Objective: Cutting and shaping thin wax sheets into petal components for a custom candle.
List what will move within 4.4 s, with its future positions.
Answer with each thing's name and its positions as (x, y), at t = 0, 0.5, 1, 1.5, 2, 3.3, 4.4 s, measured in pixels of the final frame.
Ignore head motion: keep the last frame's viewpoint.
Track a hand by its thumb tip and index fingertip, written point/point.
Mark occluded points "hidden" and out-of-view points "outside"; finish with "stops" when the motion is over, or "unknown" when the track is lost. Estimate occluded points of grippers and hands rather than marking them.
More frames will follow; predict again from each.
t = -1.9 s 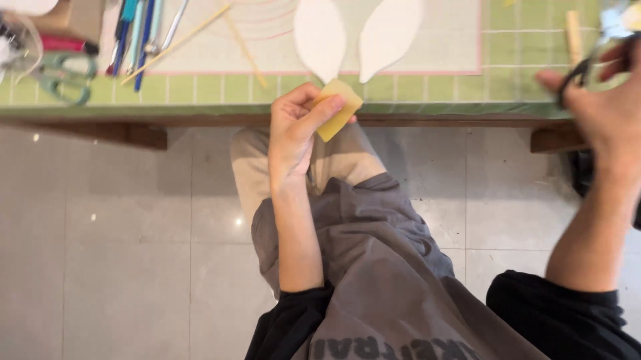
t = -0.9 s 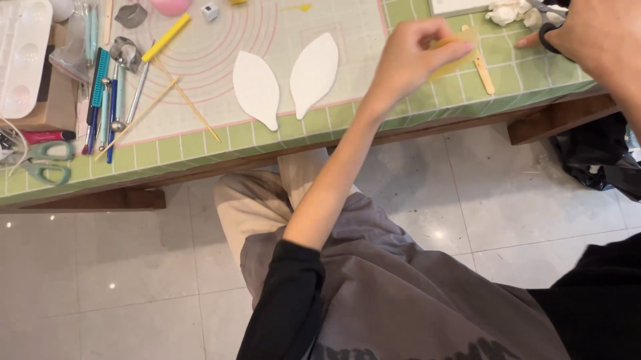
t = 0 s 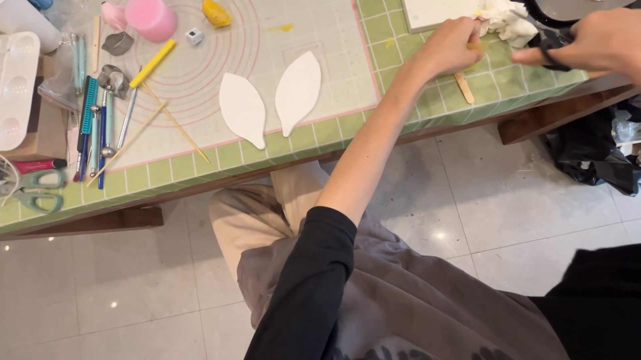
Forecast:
yellow wax sheet: (475, 47) (474, 57) (470, 65) (459, 72) (470, 51) (491, 62) (484, 60)
black-handled scissors: (546, 38) (517, 29) (512, 46) (547, 56) (542, 42) (527, 45) (536, 36)
crumpled white tissue: (506, 21) (503, 24) (502, 26) (505, 32) (505, 31) (516, 37) (509, 35)
left hand: (473, 55)/(468, 52) (473, 63)/(466, 59) (467, 58)/(468, 54) (460, 58)/(463, 57) (473, 57)/(459, 51) (503, 68)/(490, 59) (497, 59)/(481, 53)
right hand: (529, 60)/(582, 65) outside/(529, 61) (547, 13)/(523, 74) (565, 43)/(532, 105) (536, 52)/(577, 28) (528, 69)/(570, 33) (541, 62)/(583, 28)

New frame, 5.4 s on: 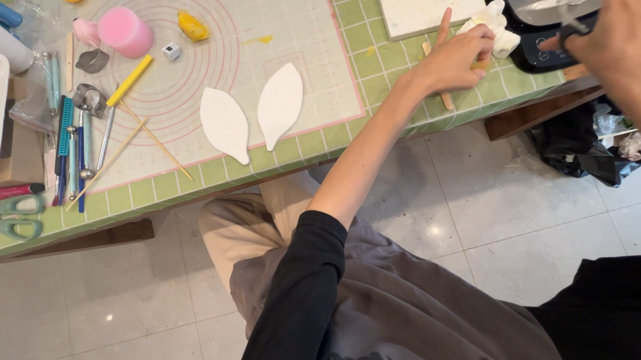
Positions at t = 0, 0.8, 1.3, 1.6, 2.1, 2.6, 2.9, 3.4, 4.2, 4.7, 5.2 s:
yellow wax sheet: (481, 65) (367, 105) (306, 178) (302, 183) (298, 186) (270, 191) (273, 191) (271, 191) (268, 194) (275, 190) (273, 192)
black-handled scissors: (569, 22) (461, 36) (360, 125) (356, 132) (356, 130) (346, 151) (323, 202) (317, 198) (325, 188) stops
crumpled white tissue: (494, 28) (492, 9) (492, 9) (492, 9) (492, 9) hidden hidden hidden hidden hidden hidden
left hand: (472, 73)/(471, 71) (360, 89)/(380, 79) (311, 176)/(314, 171) (300, 184)/(306, 181) (290, 190)/(299, 187) (271, 187)/(280, 179) (276, 184)/(282, 181) (277, 186)/(281, 183) (273, 191)/(277, 188) (281, 188)/(284, 184) (276, 188)/(281, 182)
right hand: (547, 42)/(575, 30) (433, 67)/(434, 66) (321, 156)/(325, 154) (321, 156)/(326, 158) (325, 163)/(326, 162) (338, 187)/(352, 178) (326, 245)/(329, 212) (313, 251)/(336, 206) (326, 231)/(356, 205) (324, 238)/(345, 207) (325, 239)/(348, 205)

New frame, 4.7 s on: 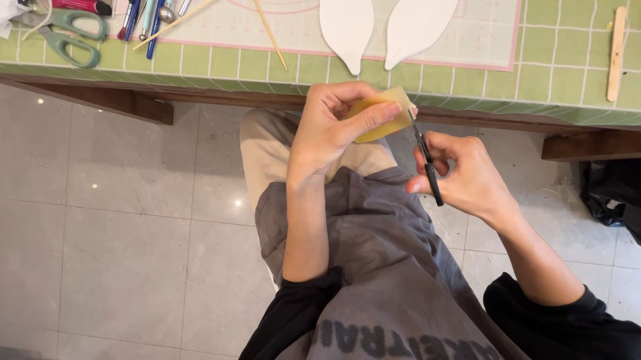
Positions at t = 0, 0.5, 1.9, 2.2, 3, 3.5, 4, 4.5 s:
yellow wax sheet: (383, 114) (384, 115) (388, 112) (389, 111) stops
right hand: (401, 190)/(428, 167) (402, 191)/(430, 166) (402, 190)/(432, 170) (405, 184)/(443, 173) (414, 177)/(440, 172) (410, 186)/(435, 173) (409, 183)/(437, 174) (410, 180)/(436, 174)

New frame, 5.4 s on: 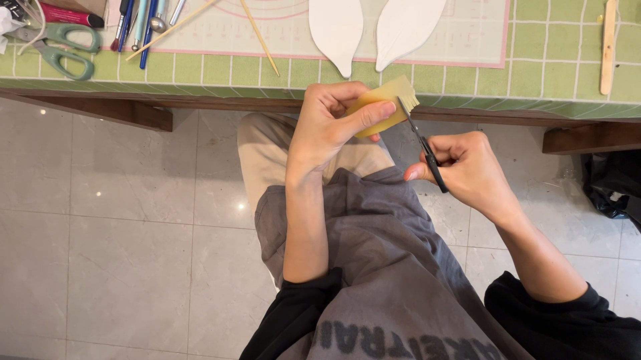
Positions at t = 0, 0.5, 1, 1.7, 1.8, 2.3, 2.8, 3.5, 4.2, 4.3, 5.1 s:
yellow wax sheet: (384, 105) (383, 102) (384, 104) (381, 101) (385, 103) (386, 106) (392, 100) (393, 99) (393, 90) (392, 94) (405, 87)
black-handled scissors: (418, 135) (417, 142) (416, 136) (416, 145) (417, 141) (416, 136) (423, 130) (420, 132) (419, 137) (418, 136) (431, 122)
left hand: (388, 107)/(391, 103) (387, 104)/(389, 102) (390, 107)/(393, 102) (385, 102)/(389, 100) (388, 105)/(391, 103) (391, 109)/(394, 104) (389, 105)/(393, 98) (393, 105)/(396, 100) (393, 97)/(397, 93) (392, 98)/(395, 94) (399, 104)/(405, 97)
right hand: (405, 173)/(442, 175) (402, 186)/(430, 171) (404, 176)/(440, 171) (401, 189)/(430, 171) (400, 185)/(431, 169) (405, 176)/(442, 174) (408, 165)/(441, 173) (407, 172)/(434, 168) (408, 175)/(429, 169) (406, 176)/(429, 169) (414, 155)/(438, 169)

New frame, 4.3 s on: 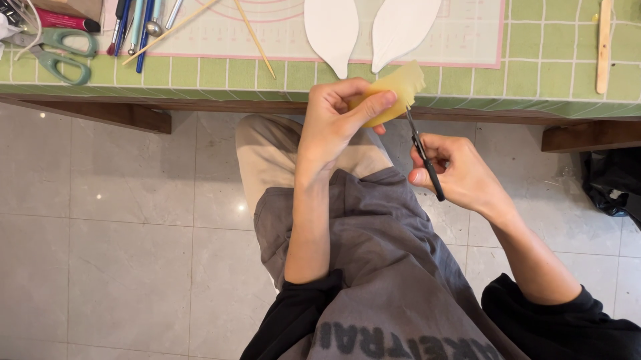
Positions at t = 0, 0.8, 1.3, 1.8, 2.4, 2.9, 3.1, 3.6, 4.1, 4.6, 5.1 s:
yellow wax sheet: (390, 94) (402, 87) (399, 87) (402, 85) (404, 84) (403, 82) (399, 75) (404, 85) (401, 82) stops
black-handled scissors: (416, 136) (428, 122) (423, 130) (426, 125) (425, 127) (425, 123) (420, 130) (421, 129) (420, 123) stops
left hand: (389, 99)/(393, 95) (397, 104)/(402, 97) (394, 97)/(398, 95) (398, 97)/(402, 95) (400, 96)/(404, 94) (399, 96)/(402, 97) (396, 91)/(401, 89) (401, 98)/(404, 96) (400, 93)/(406, 92) (395, 87)/(400, 89) (400, 90)/(405, 90)
right hand: (404, 176)/(427, 169) (412, 155)/(436, 169) (411, 169)/(432, 166) (410, 158)/(435, 169) (417, 163)/(433, 166) (409, 157)/(435, 169) (414, 168)/(431, 168) (414, 166)/(431, 165) (406, 155)/(430, 169) stops

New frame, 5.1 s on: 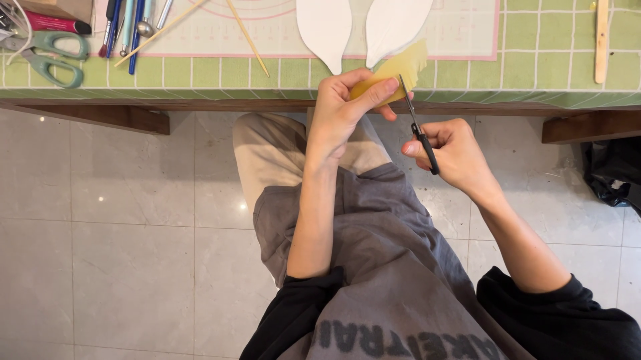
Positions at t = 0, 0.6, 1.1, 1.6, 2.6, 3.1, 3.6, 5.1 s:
yellow wax sheet: (393, 76) (410, 60) (410, 60) (409, 60) (404, 56) (402, 57) (402, 54) (404, 59)
black-handled scissors: (414, 118) (426, 104) (422, 112) (423, 106) (419, 108) (420, 104) (416, 108) (416, 108)
left hand: (392, 86)/(398, 86) (390, 83)/(401, 74) (387, 77)/(397, 66) (390, 79)/(399, 66) (387, 77)/(394, 64) (386, 76)/(396, 63) (387, 74)/(394, 61) (391, 78)/(397, 65)
right hand: (404, 147)/(423, 161) (408, 132)/(423, 149) (403, 143)/(419, 145) (405, 135)/(419, 149) (405, 138)/(416, 146) (403, 134)/(424, 151) (403, 138)/(412, 143) (403, 138)/(412, 146)

